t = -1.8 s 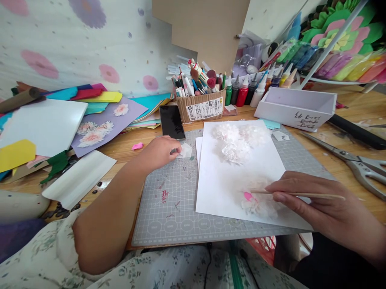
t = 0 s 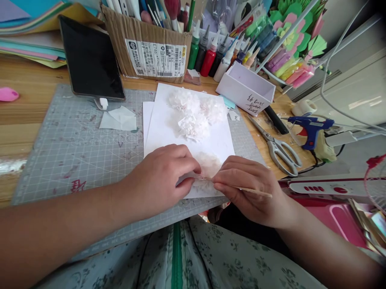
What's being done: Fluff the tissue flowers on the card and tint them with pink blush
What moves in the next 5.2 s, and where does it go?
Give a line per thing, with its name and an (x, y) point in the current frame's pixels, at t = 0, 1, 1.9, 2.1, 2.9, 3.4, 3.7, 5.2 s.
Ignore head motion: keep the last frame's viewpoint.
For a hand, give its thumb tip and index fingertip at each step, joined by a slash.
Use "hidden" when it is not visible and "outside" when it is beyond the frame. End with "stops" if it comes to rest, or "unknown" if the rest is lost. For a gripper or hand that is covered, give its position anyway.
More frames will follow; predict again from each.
pointed wooden stick: (238, 187) (245, 170) (242, 170) (243, 169) (241, 165) (245, 162) (263, 162) (239, 171)
small white tissue square: hidden (123, 120) (123, 122) (142, 119) (182, 162) (202, 170) (205, 170) hidden
left hand: (191, 175)/(199, 176) (119, 118)/(134, 114) (121, 121)/(125, 124) (143, 125)/(141, 128) (179, 156)/(185, 158) (205, 168)/(196, 170) (207, 171)/(198, 175) (188, 190)/(208, 185)
right hand: (219, 187)/(216, 191) (224, 172)/(217, 170) (226, 171)/(217, 172) (226, 172)/(218, 171) (226, 168)/(220, 171) (225, 164)/(220, 167) (240, 165)/(234, 168) (219, 172)/(214, 175)

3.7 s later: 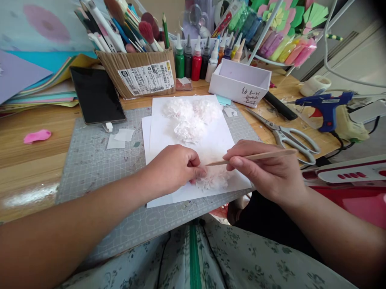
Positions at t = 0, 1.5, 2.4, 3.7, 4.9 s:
pointed wooden stick: (252, 157) (231, 169) (252, 147) (266, 153) (231, 155)
small white tissue square: (125, 135) (125, 135) (125, 135) (141, 147) hidden
left hand: (207, 172)/(198, 177) (190, 193)/(209, 186) (102, 140)/(111, 134) (133, 143)/(135, 146) (193, 171)/(194, 176)
right hand: (230, 163)/(224, 167) (213, 172)/(207, 176) (227, 149)/(225, 166) (238, 155)/(235, 167) (211, 158)/(212, 169)

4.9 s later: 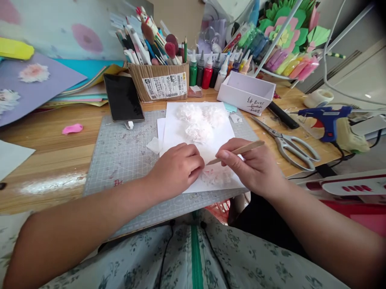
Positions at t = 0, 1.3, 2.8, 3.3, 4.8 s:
pointed wooden stick: (235, 152) (251, 141) (234, 165) (243, 161) (201, 150)
small white tissue square: (154, 145) (146, 145) (206, 175) hidden hidden
left hand: (201, 166)/(201, 171) (144, 152)/(151, 142) (199, 169)/(199, 174) (201, 169)/(200, 171) (196, 167)/(193, 172)
right hand: (219, 153)/(218, 164) (235, 140)/(234, 155) (220, 172)/(217, 175) (225, 167)/(223, 173) (192, 159)/(201, 164)

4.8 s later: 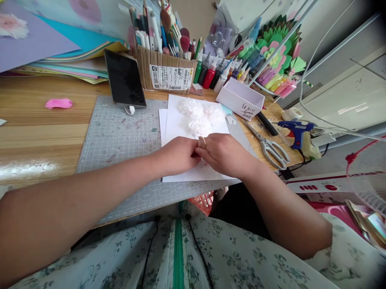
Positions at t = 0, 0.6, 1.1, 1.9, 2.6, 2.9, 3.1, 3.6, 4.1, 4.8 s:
pointed wooden stick: (203, 142) (249, 152) (313, 195) (248, 116) (223, 93) (194, 75) (197, 83) (201, 78) (216, 127) (249, 133)
small white tissue square: (197, 86) (197, 86) (197, 86) (197, 86) (197, 86) (196, 94) (196, 101) (195, 119) (194, 141) (186, 152)
left hand: (196, 158)/(193, 162) (206, 161)/(198, 160) (209, 162)/(217, 160) (201, 163)/(212, 156) (193, 146)/(206, 146) (188, 142)/(199, 146) (190, 145)/(199, 148) (188, 142)/(196, 146) (203, 140)/(200, 134) (192, 145)/(186, 151)
right hand: (196, 150)/(201, 156) (250, 145)/(240, 157) (306, 186)/(289, 181) (246, 120)/(244, 124) (220, 96)/(218, 100) (189, 85)/(191, 80) (192, 87)/(193, 82) (196, 88)/(198, 83) (197, 141)/(201, 144) (243, 122)/(227, 143)

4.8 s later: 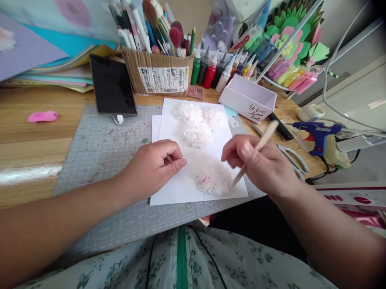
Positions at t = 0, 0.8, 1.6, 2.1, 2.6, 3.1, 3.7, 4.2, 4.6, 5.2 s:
pointed wooden stick: (256, 153) (234, 166) (247, 163) (220, 167) (330, 139) (293, 191) (335, 168) (362, 160) (350, 171) (311, 167)
small white tissue square: (183, 163) (194, 171) hidden hidden hidden hidden hidden hidden hidden hidden
left hand: (186, 161)/(179, 167) (194, 168)/(185, 173) (203, 180)/(203, 185) (197, 181)/(198, 186) (194, 185)/(207, 175) (197, 196)/(215, 182) (204, 202)/(220, 181) (209, 212)/(227, 185) (196, 201)/(201, 165) (203, 136)/(201, 119)
right hand: (246, 138)/(226, 163) (209, 162)/(219, 180) (211, 157)/(224, 178) (199, 164)/(215, 177) (312, 121)/(288, 145) (260, 190)/(252, 188) (287, 161)/(282, 155) (320, 152)/(311, 147) (312, 161)/(303, 156) (296, 158)/(282, 171)

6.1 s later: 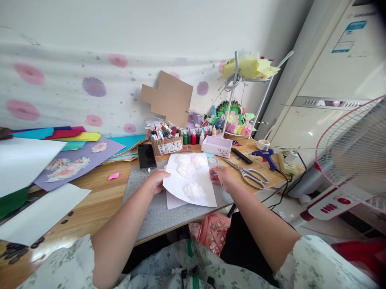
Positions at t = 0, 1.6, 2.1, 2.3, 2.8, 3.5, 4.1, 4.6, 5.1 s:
white card with tissue flowers: (189, 177) (145, 160) (163, 182) (166, 185) (134, 167) (119, 146) (121, 142) (130, 149) (173, 186)
pointed wooden stick: (218, 165) hidden (207, 146) (206, 153) (167, 152) (148, 137) (146, 139) (160, 139) (212, 156)

